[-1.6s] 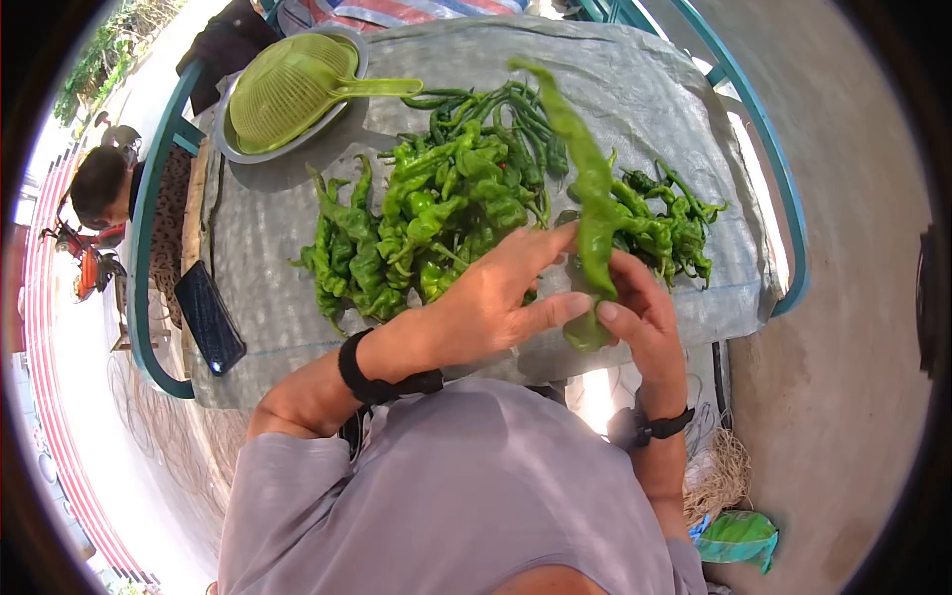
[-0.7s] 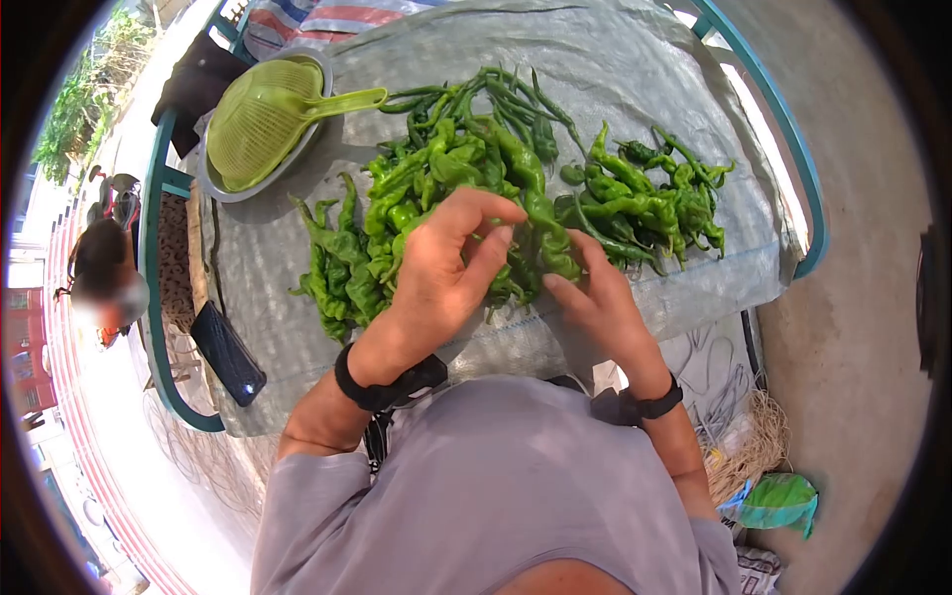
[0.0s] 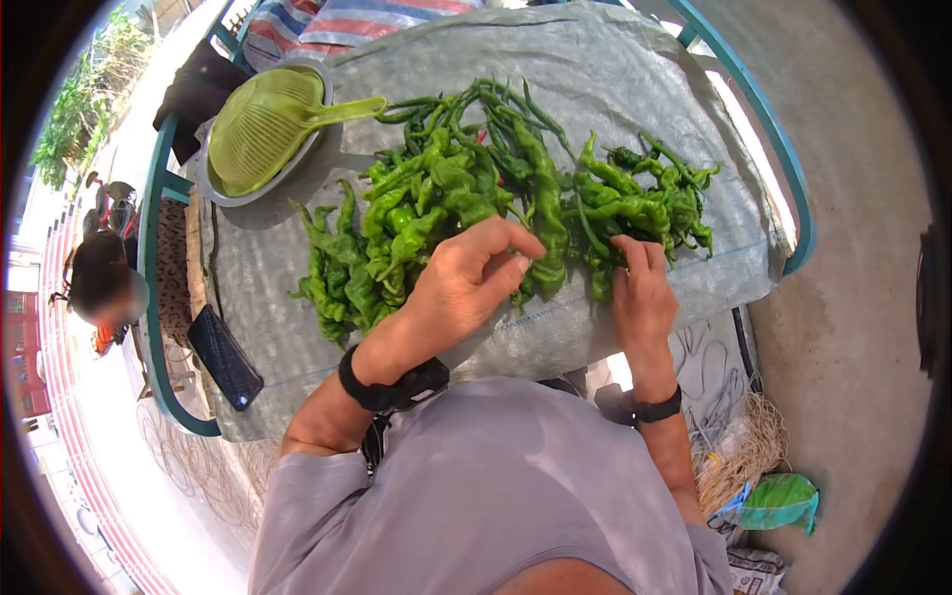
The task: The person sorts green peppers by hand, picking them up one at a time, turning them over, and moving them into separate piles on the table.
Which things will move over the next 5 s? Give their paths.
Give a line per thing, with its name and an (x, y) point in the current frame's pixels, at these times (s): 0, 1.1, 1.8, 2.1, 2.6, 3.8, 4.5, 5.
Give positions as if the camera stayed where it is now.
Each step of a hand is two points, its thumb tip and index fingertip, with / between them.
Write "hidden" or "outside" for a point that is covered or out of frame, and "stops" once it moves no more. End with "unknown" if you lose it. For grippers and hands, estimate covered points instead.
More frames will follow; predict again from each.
curved light green pepper: (632, 213) (615, 217) (519, 262) (513, 245) (543, 237) hidden hidden hidden
thick dark green pepper: hidden hidden (592, 219) (592, 219) (592, 219) (542, 198) (509, 177) (509, 177)
left hand: (522, 265)/(531, 257) (514, 268)/(525, 261) (549, 269)/(553, 232) (528, 250)/(522, 221) (523, 246)/(515, 188) (527, 270)/(545, 233) (511, 266)/(527, 243) (522, 271)/(540, 253)
right hand: (626, 267)/(620, 243) (646, 233)/(651, 199) (554, 262)/(536, 246) (564, 286)/(547, 266) (578, 258)/(569, 245) (611, 225)/(609, 215) (579, 245)/(587, 216) (605, 253)/(602, 232)

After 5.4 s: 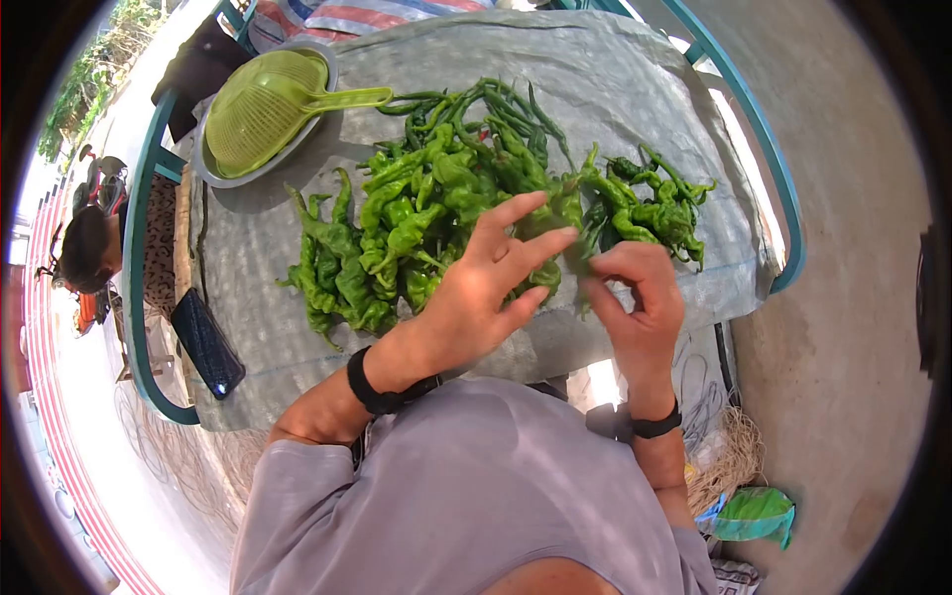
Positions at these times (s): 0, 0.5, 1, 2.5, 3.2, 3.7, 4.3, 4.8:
left hand: (536, 286)/(564, 247) (526, 282)/(569, 255) (522, 281)/(557, 260) (492, 252)/(520, 202) (566, 280)/(594, 242) (591, 269)/(623, 234) (586, 219)/(583, 196) (606, 209)/(592, 191)
right hand: (590, 279)/(599, 262) (576, 259)/(587, 233) (653, 242)/(652, 226) (579, 220)/(570, 191) (625, 284)/(626, 259) (678, 285)/(674, 269) (673, 328)/(662, 316) (651, 323)/(636, 298)

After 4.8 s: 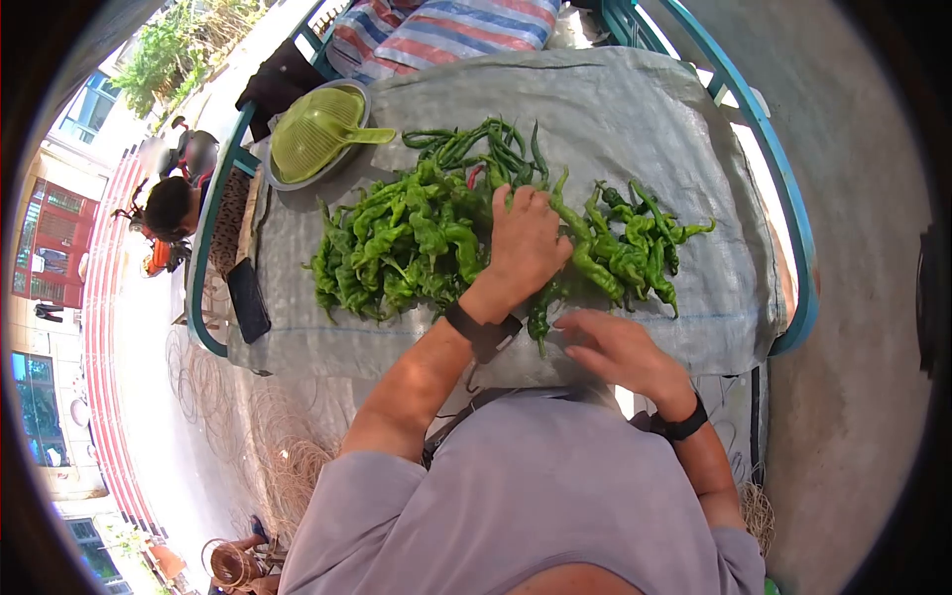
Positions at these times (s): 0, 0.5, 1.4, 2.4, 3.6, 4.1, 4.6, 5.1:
dull green pepper: hidden (552, 225) (515, 200) hidden hidden hidden hidden hidden
large light green pepper: (582, 250) (582, 250) hidden (549, 217) (493, 205) (499, 198) hidden hidden
crinkled green pepper: hidden hidden hidden hidden (583, 247) (603, 259) (596, 236) (550, 257)
left hand: (561, 240)/(551, 222) (550, 220)/(542, 212) (517, 214)/(520, 201) (407, 221)/(417, 200) (491, 206)/(492, 192) (493, 219)/(480, 196) (536, 264)/(549, 220) (521, 274)/(549, 231)
right hand: (574, 352)/(563, 325) (536, 348)/(525, 317) (518, 277)/(518, 274) (568, 244)/(565, 214) (524, 294)/(539, 303) (609, 284)/(613, 247) (608, 252)/(622, 235) (572, 268)/(570, 264)

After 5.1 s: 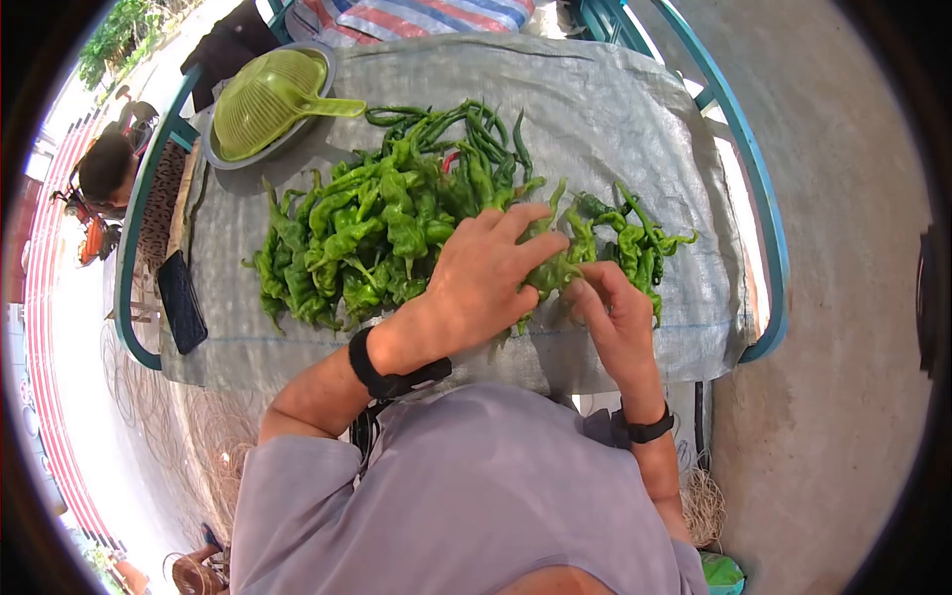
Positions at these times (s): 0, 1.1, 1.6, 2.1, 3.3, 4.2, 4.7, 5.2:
slender curved green pepper: hidden (568, 211) (597, 230) (517, 166) hidden hidden hidden hidden
long slim light green pepper: hidden hidden hidden (626, 247) (569, 270) (512, 187) hidden hidden
left hand: (520, 287)/(559, 241) (546, 286)/(571, 243) (575, 284)/(571, 237) (520, 237)/(518, 199) (562, 247)/(563, 222) (517, 212)/(513, 162) (534, 249)/(546, 202) (531, 265)/(559, 228)
right hand: (578, 283)/(572, 277) (580, 241)/(590, 223) (622, 227)/(626, 205) (643, 231)/(653, 209) (584, 252)/(558, 234) (562, 289)/(553, 278) (608, 219)/(607, 189) (599, 211)/(606, 195)

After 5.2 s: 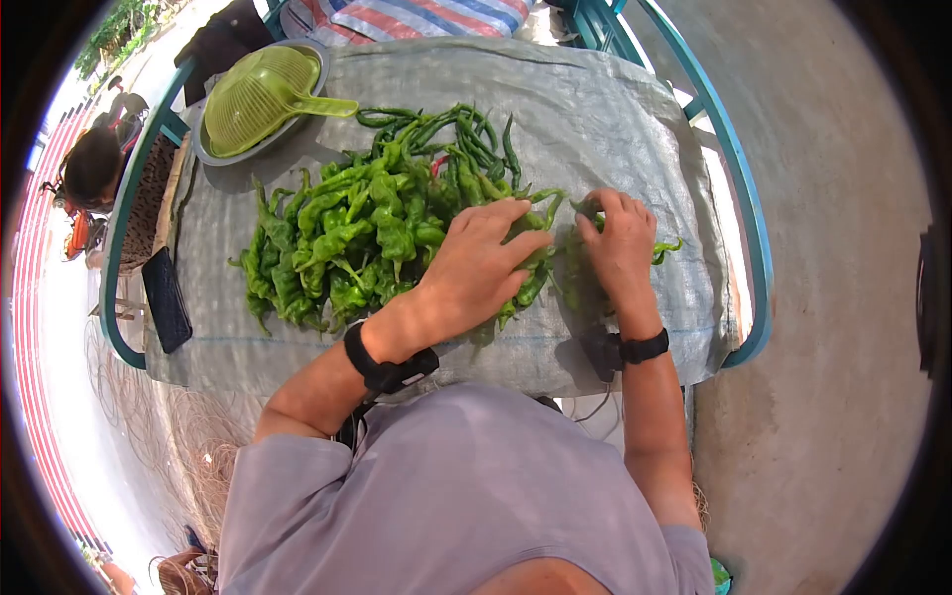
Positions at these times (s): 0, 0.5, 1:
small dark green pepper: (589, 210) (581, 245) (563, 227)
right hand: (587, 217)/(594, 202) (614, 242)/(606, 235) (581, 254)/(586, 244)

